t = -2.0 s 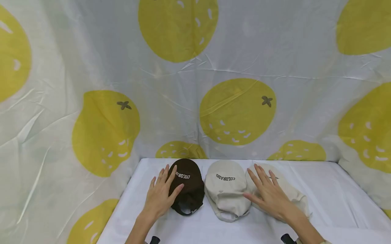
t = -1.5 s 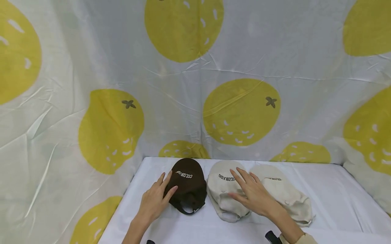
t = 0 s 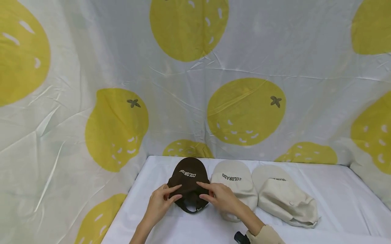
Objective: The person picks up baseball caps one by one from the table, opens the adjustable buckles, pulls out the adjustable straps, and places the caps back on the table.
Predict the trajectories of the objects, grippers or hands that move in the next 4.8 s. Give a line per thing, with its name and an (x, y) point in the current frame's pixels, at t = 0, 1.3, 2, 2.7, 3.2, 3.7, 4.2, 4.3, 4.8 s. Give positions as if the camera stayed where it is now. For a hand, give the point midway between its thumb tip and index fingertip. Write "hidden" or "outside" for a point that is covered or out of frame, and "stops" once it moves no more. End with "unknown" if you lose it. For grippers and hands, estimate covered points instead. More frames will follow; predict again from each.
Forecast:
dark brown baseball cap: (190, 184) (190, 185) (189, 187) (194, 191) (196, 195) (202, 203) (209, 208) (210, 208) (208, 205)
left hand: (177, 193) (181, 192) (183, 192) (185, 190) (187, 190) (192, 190) (198, 191) (198, 191) (196, 186)
right hand: (194, 191) (192, 192) (193, 192) (197, 191) (200, 191) (207, 191) (214, 193) (216, 193) (227, 199)

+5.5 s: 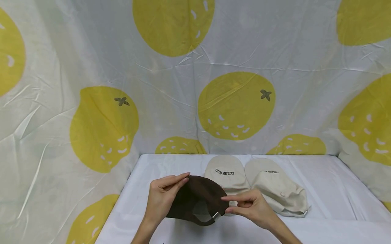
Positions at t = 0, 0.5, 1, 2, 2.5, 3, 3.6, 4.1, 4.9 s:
dark brown baseball cap: (197, 198) (196, 197) (195, 197) (186, 187) (185, 183) (184, 182) stops
left hand: (184, 178) (183, 177) (183, 177) (198, 191) (206, 198) (206, 193) (208, 193) (207, 192) (210, 188)
right hand: (222, 207) (220, 208) (220, 208) (215, 194) (214, 188) (212, 189) (212, 190) (216, 191) (213, 192)

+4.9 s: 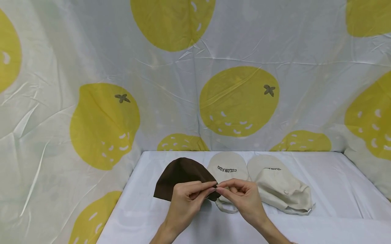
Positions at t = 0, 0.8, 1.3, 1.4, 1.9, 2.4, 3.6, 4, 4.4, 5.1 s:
dark brown baseball cap: (184, 180) (184, 180) (183, 179) (182, 179) (182, 179) (181, 179) (181, 181) (187, 183) (191, 183) (196, 182)
left hand: (211, 187) (211, 187) (209, 186) (209, 185) (208, 184) (208, 182) (207, 183) (204, 179) (201, 176) (187, 168)

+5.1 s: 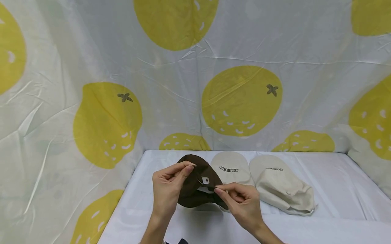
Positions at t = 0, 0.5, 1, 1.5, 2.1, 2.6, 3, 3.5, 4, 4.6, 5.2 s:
left hand: (189, 167) (190, 168) (189, 168) (189, 169) (186, 171) (196, 180) (201, 180) (200, 180) stops

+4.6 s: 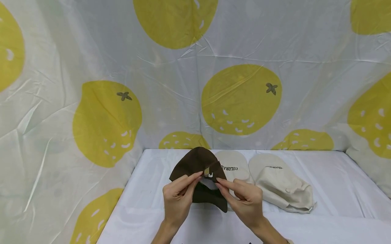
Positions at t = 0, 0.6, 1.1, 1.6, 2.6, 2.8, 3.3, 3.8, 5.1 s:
dark brown baseball cap: (198, 176) (197, 176) (196, 176) (197, 176) (198, 176) (199, 176) (201, 175) (203, 175) (206, 176)
right hand: (214, 186) (210, 184) (209, 183) (210, 184) (212, 181) (213, 181) (217, 176) (223, 170) (226, 172)

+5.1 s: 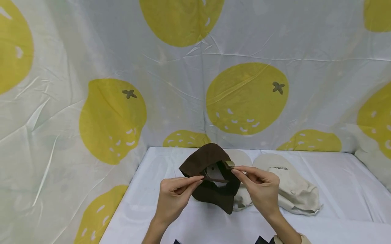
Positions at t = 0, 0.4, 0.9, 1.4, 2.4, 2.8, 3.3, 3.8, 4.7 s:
dark brown baseball cap: (211, 176) (211, 178) (214, 178) (216, 179) (214, 184) (215, 187) (214, 193) (215, 199) (214, 204)
left hand: (198, 182) (199, 187) (197, 184) (189, 173) (191, 172) (192, 171) (194, 173) (198, 177) (198, 180)
right hand: (231, 172) (236, 177) (238, 181) (240, 187) (239, 209) (238, 218) (237, 227) (237, 232) (243, 229)

